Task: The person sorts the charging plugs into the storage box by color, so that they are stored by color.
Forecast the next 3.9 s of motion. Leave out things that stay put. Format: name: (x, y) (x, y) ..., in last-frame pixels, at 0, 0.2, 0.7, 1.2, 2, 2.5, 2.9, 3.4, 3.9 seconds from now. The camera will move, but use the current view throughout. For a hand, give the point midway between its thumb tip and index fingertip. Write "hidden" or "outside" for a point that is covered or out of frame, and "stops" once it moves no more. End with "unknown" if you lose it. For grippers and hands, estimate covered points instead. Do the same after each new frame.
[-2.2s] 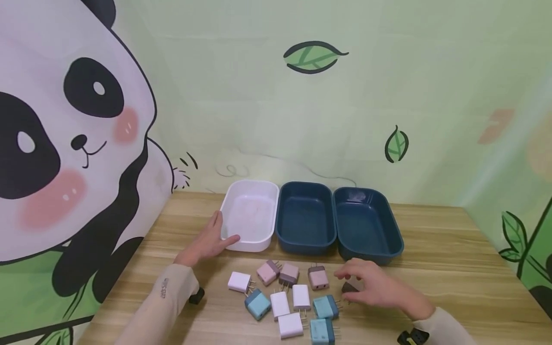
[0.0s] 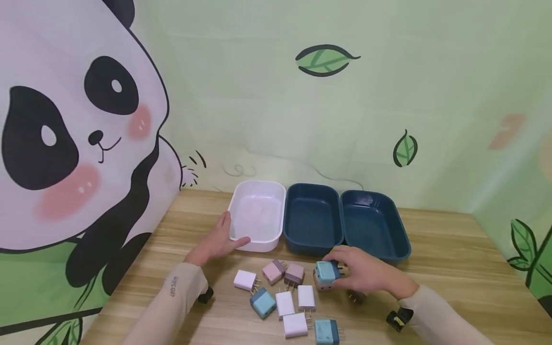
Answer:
blue charging plug: (327, 271) (321, 262) (307, 245) (296, 232) (285, 218) (282, 215) (281, 213) stops
right hand: (320, 264) (314, 255) (300, 240) (290, 228) (281, 216) (278, 213) (278, 211) (276, 208) (275, 206)

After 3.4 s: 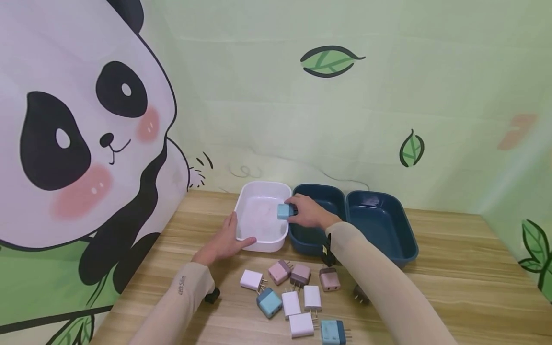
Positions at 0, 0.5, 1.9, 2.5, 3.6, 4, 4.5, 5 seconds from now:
blue charging plug: (285, 211) (284, 211) (251, 227) stops
blue charging plug: (333, 332) (333, 332) (333, 332) (333, 332) (333, 333) (333, 332) (333, 318) (331, 303)
right hand: (281, 208) (280, 207) (315, 232) (323, 283) (321, 321) (322, 321) (322, 308) (321, 295)

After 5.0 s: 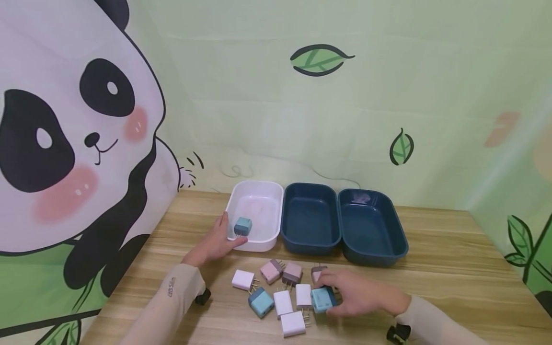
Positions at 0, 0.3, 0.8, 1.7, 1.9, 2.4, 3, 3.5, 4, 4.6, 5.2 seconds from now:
blue charging plug: (323, 300) (322, 288) (318, 273) (310, 256) (308, 252) (302, 245) (295, 235) (291, 228) (289, 222) (285, 217) (282, 215)
right hand: (313, 292) (311, 280) (307, 267) (301, 251) (298, 248) (293, 240) (286, 230) (282, 224) (282, 219) (278, 213) (276, 211)

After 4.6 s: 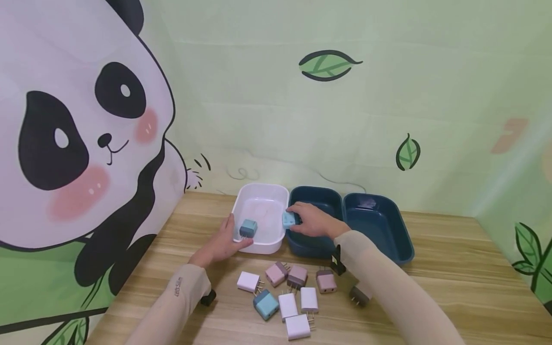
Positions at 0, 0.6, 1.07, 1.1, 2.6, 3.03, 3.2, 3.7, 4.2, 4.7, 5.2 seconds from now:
blue charging plug: (291, 219) (288, 218) (285, 215) (286, 215) (281, 212) (264, 225) stops
right hand: (283, 215) (281, 213) (279, 211) (279, 211) (277, 206) (284, 206) (287, 210) (294, 225) (290, 248) (280, 272) (267, 290)

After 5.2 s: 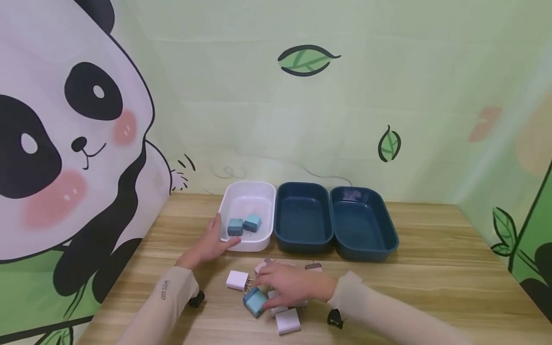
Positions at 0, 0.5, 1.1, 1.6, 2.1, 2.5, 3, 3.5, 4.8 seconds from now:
blue charging plug: (255, 302) (256, 303) (255, 302) (255, 304) (265, 292) (273, 277) (274, 265) (273, 254) (261, 227)
right hand: (255, 288) (251, 294) (252, 292) (252, 294) (262, 282) (269, 269) (271, 259) (268, 246) (258, 223)

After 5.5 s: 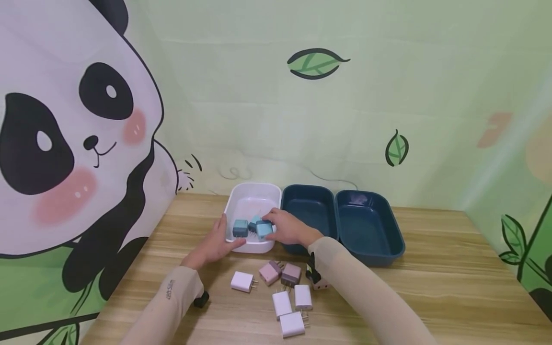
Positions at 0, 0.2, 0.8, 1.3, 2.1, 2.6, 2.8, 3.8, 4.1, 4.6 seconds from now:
white charging plug: (242, 281) (242, 281) (242, 281) (242, 281) (242, 281) (243, 281) (243, 281) (244, 282) (246, 281) (255, 273)
left hand: (235, 222) (235, 222) (235, 222) (235, 221) (255, 249) (253, 271) (252, 273) (249, 276) (252, 275) (259, 268)
right hand: (261, 224) (261, 224) (267, 221) (281, 219) (318, 220) (321, 223) (321, 224) unknown

